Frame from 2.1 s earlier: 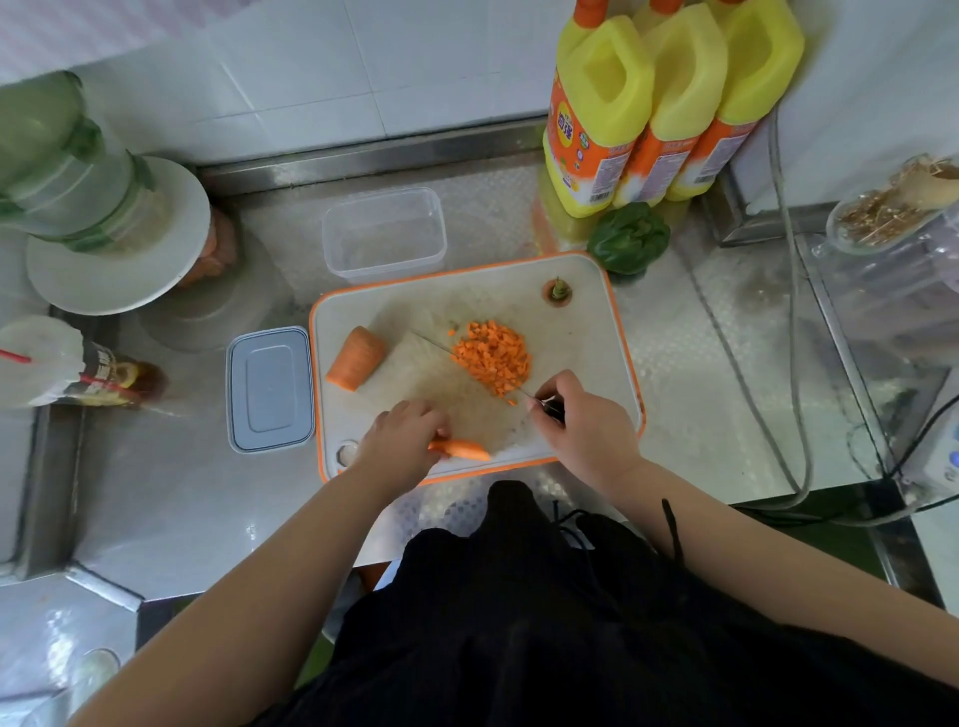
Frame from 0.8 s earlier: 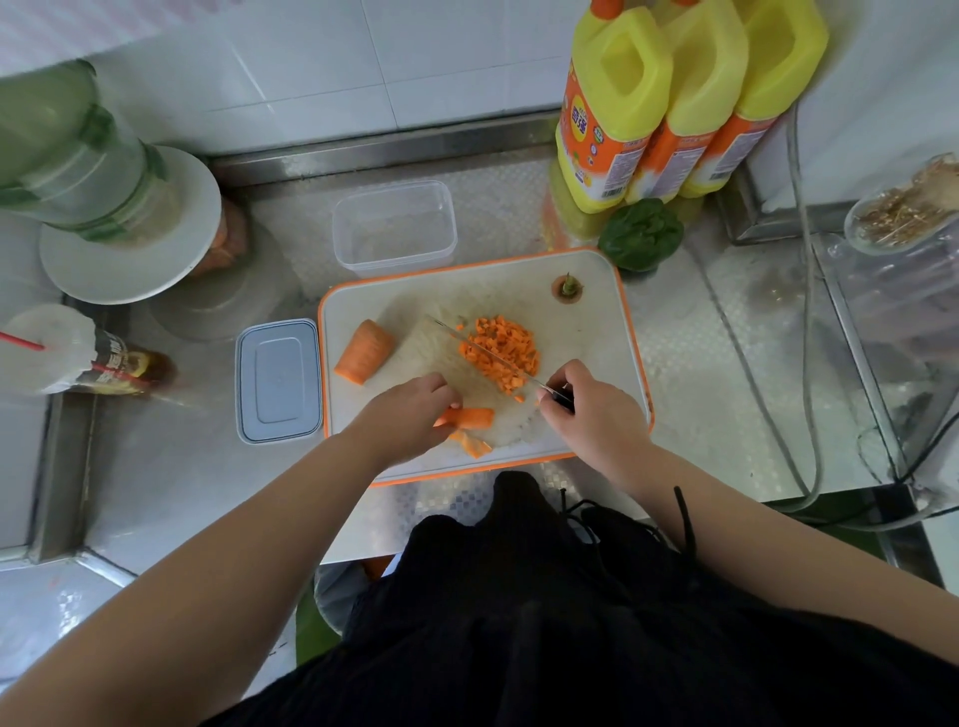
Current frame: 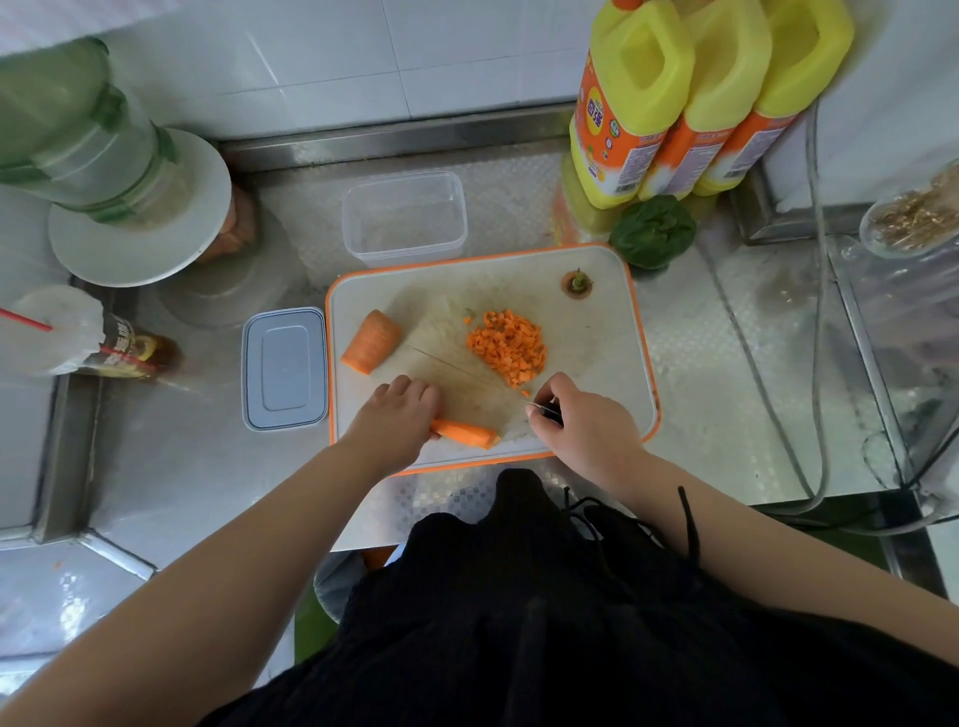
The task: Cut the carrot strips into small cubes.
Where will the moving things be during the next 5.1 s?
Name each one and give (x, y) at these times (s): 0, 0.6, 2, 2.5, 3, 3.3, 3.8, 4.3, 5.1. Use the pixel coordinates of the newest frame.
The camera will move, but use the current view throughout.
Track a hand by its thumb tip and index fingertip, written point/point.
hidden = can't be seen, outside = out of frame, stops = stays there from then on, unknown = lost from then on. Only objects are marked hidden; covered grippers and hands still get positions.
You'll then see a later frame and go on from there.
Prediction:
kitchen knife with black handle: (487, 381) (485, 380) (491, 376) (483, 389) (478, 395) (472, 407) (469, 407) stops
left hand: (418, 458)/(410, 425) (445, 421)/(456, 401) (445, 444)/(447, 401) (423, 425)/(433, 407) (420, 417)/(422, 407) (420, 418)/(423, 413) (421, 416)/(417, 408) (442, 452)/(455, 424) (454, 429)/(453, 422)
right hand: (529, 405)/(548, 401) (529, 404)/(548, 402) (532, 406)/(552, 406) (526, 411)/(543, 412) (523, 415)/(538, 421) (520, 422)/(531, 428) (516, 421)/(528, 428) (507, 427)/(528, 441) (498, 429)/(517, 439)

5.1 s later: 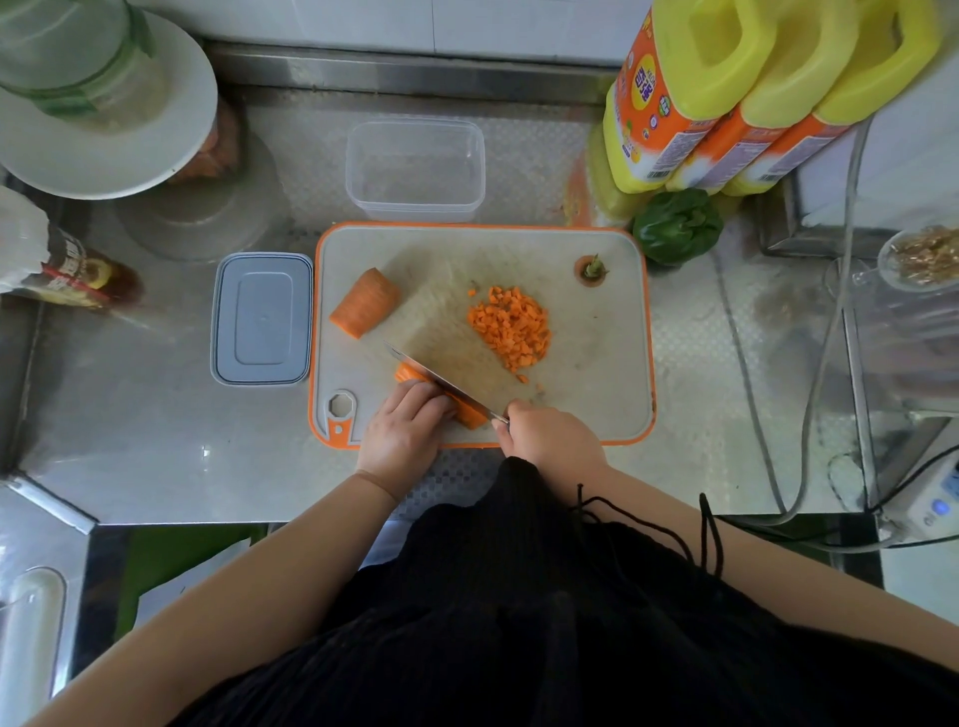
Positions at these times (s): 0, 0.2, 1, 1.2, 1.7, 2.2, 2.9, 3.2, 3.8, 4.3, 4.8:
kitchen knife with black handle: (458, 391) (458, 390) (453, 384) (451, 384) (481, 415) (450, 375) (444, 382) (439, 378) (438, 383) (454, 391) (452, 389)
bunch of carrot strips: (447, 396) (447, 396) (445, 396) (445, 397) (467, 418) (458, 408) (444, 402) stops
left hand: (444, 407)/(445, 401) (444, 408)/(446, 400) (445, 406)/(445, 399) (449, 401)/(446, 399) (509, 374)/(465, 392) (443, 375)/(437, 370) (441, 402)/(437, 399) stops

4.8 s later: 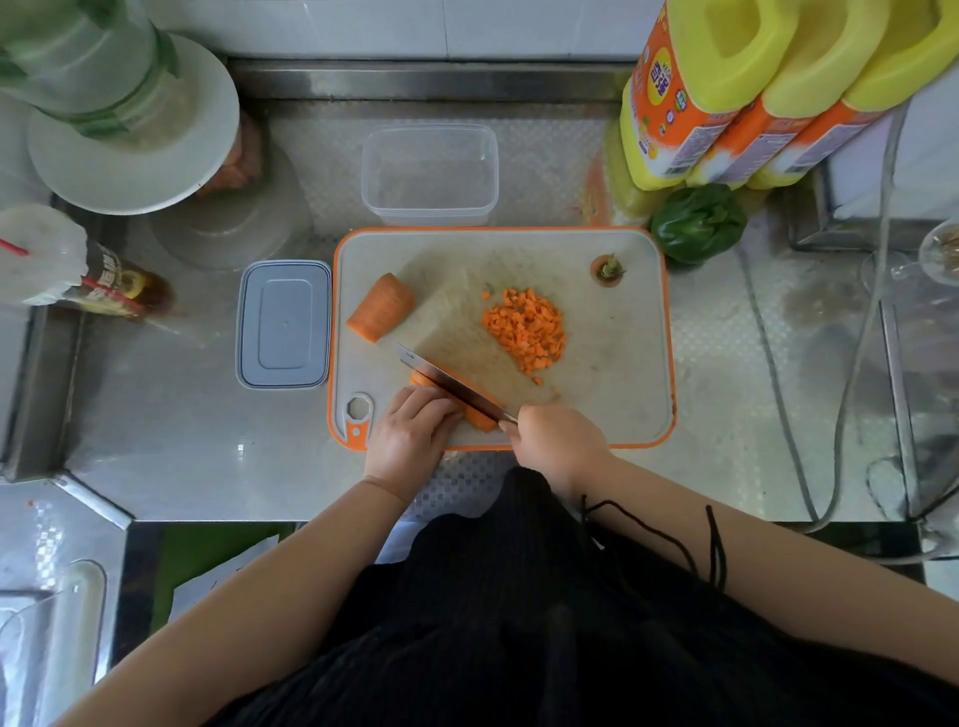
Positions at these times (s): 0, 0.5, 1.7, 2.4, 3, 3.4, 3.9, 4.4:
kitchen knife with black handle: (466, 393) (462, 381) (453, 395) (457, 394) (460, 381) (514, 419) (548, 387) (520, 339)
left hand: (455, 406)/(452, 405) (456, 408)/(450, 407) (454, 407)/(451, 405) (455, 407)/(452, 404) (453, 407)/(453, 407) (432, 413)/(431, 406) (458, 408)/(468, 378) (463, 404)/(450, 380)
right hand: (505, 418)/(533, 441) (505, 409)/(533, 433) (508, 429)/(511, 435) (502, 422)/(515, 434) (497, 412)/(524, 431) (510, 412)/(534, 421) (547, 386)/(562, 380) (557, 385)/(570, 386)

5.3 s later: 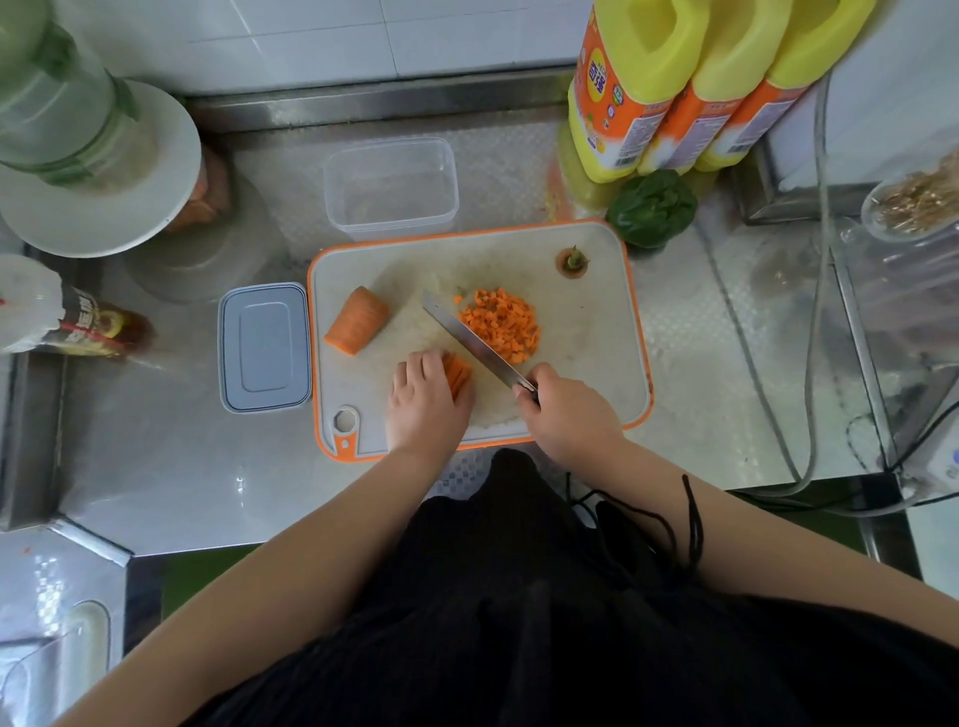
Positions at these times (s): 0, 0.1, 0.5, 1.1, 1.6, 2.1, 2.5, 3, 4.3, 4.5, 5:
kitchen knife with black handle: (481, 349) (476, 353) (470, 367) (472, 351) (471, 375) (477, 350) (469, 381) (455, 375) (463, 366) (455, 385) (450, 389)
bunch of carrot strips: (451, 376) (451, 380) (449, 382) (449, 387) (450, 384) (449, 391) (447, 386) (447, 392) (434, 401) stops
left hand: (468, 382)/(439, 364) (466, 392)/(439, 371) (458, 387)/(447, 385) (458, 385)/(455, 385) (458, 386)/(452, 389) (457, 387)/(456, 390) (453, 389)/(447, 392) (453, 388)/(449, 391) (443, 397)/(439, 394) (443, 404)/(439, 405) (446, 403)/(443, 403)
right hand: (518, 382)/(533, 392) (515, 383)/(529, 391) (511, 387)/(527, 396) (509, 384)/(528, 399) (516, 400)/(527, 406) (509, 386)/(532, 405) (509, 404)/(525, 416) (496, 403)/(514, 417) (501, 398)/(525, 418) (492, 409)/(515, 425) (486, 418)/(503, 431)

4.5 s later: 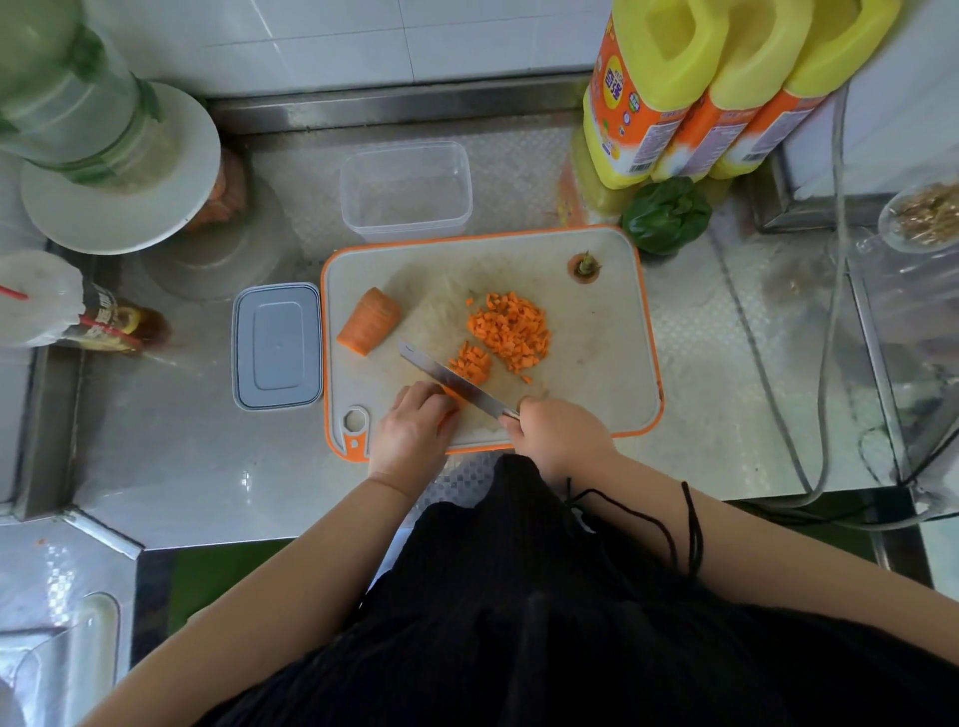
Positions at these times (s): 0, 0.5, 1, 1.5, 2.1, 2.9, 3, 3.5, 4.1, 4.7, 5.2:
kitchen knife with black handle: (466, 388) (460, 392) (457, 394) (451, 395) (452, 398) (452, 381) (454, 376) (440, 404) (443, 393) (436, 408) (444, 399)
bunch of carrot strips: (448, 399) (448, 406) (446, 406) (444, 409) (444, 411) (442, 418) (439, 419) (438, 422) (436, 422) (435, 425) (433, 433)
left hand: (454, 407)/(449, 407) (456, 405)/(453, 405) (452, 410)/(447, 410) (452, 411)/(450, 409) (447, 416)/(443, 417) (448, 416)/(447, 416) (446, 415)/(444, 417) (444, 421)/(440, 422) (440, 425)/(436, 424) (442, 425)/(439, 426) (430, 454)/(416, 429)
right hand: (502, 413)/(525, 430) (496, 421)/(512, 435) (496, 415)/(519, 429) (493, 429)/(505, 437) (494, 424)/(512, 437) (487, 412)/(512, 429) (490, 408)/(513, 425) (506, 442)/(504, 452) (487, 418)/(510, 435) (491, 442)/(498, 450) (482, 421)/(503, 437)

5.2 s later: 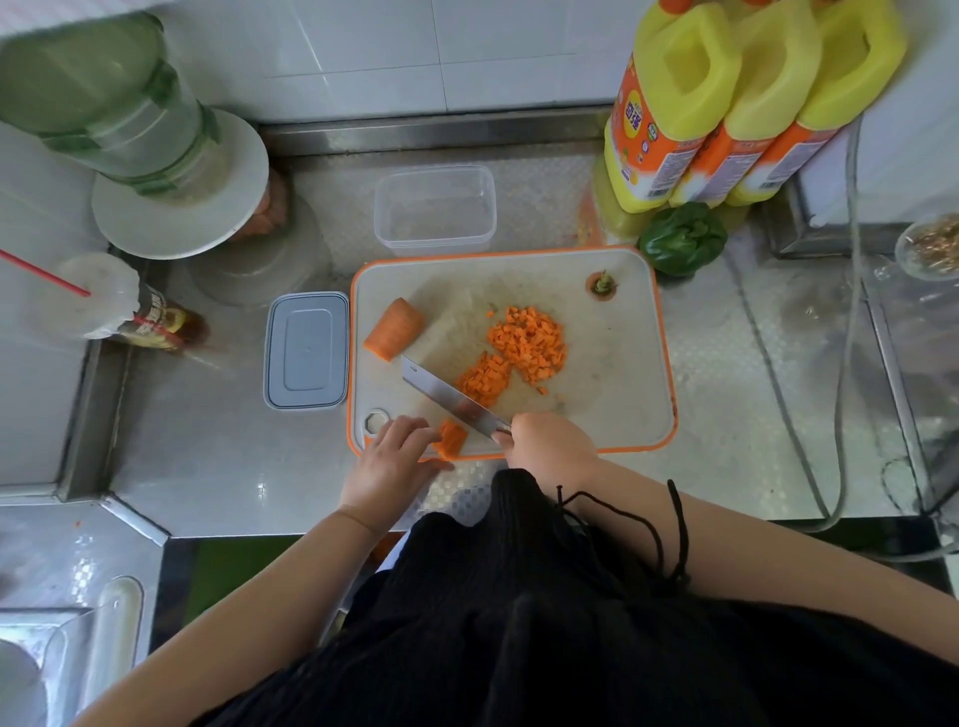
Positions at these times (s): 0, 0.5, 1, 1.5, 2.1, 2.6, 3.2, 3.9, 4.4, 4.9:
kitchen knife with black handle: (462, 405) (459, 404) (464, 402) (512, 360) (492, 382) (483, 394) (480, 395) (473, 379) (470, 399) (470, 403)
bunch of carrot strips: (450, 438) (448, 437) (449, 435) (457, 422) (470, 403) (472, 403) (468, 413) (463, 408) (459, 412) (460, 417)
small batch of carrot cubes: (484, 379) (484, 379) (484, 379) (526, 352) (518, 361) stops
left hand: (445, 458)/(433, 434) (461, 435)/(436, 419) (456, 432)/(441, 426) (463, 422)/(449, 414) (475, 406)/(462, 403) (480, 404)/(473, 409) (476, 410)/(472, 412) (469, 413)/(465, 414) (466, 411)/(467, 413) (460, 415)/(457, 415)
right hand: (497, 427)/(517, 445) (499, 428)/(519, 445) (504, 422)/(523, 438) (542, 389)/(559, 407) (526, 410)/(543, 426) (528, 434)/(528, 444) (516, 425)/(530, 438) (509, 415)/(526, 428) (503, 433)/(514, 442) (504, 427)/(520, 442)

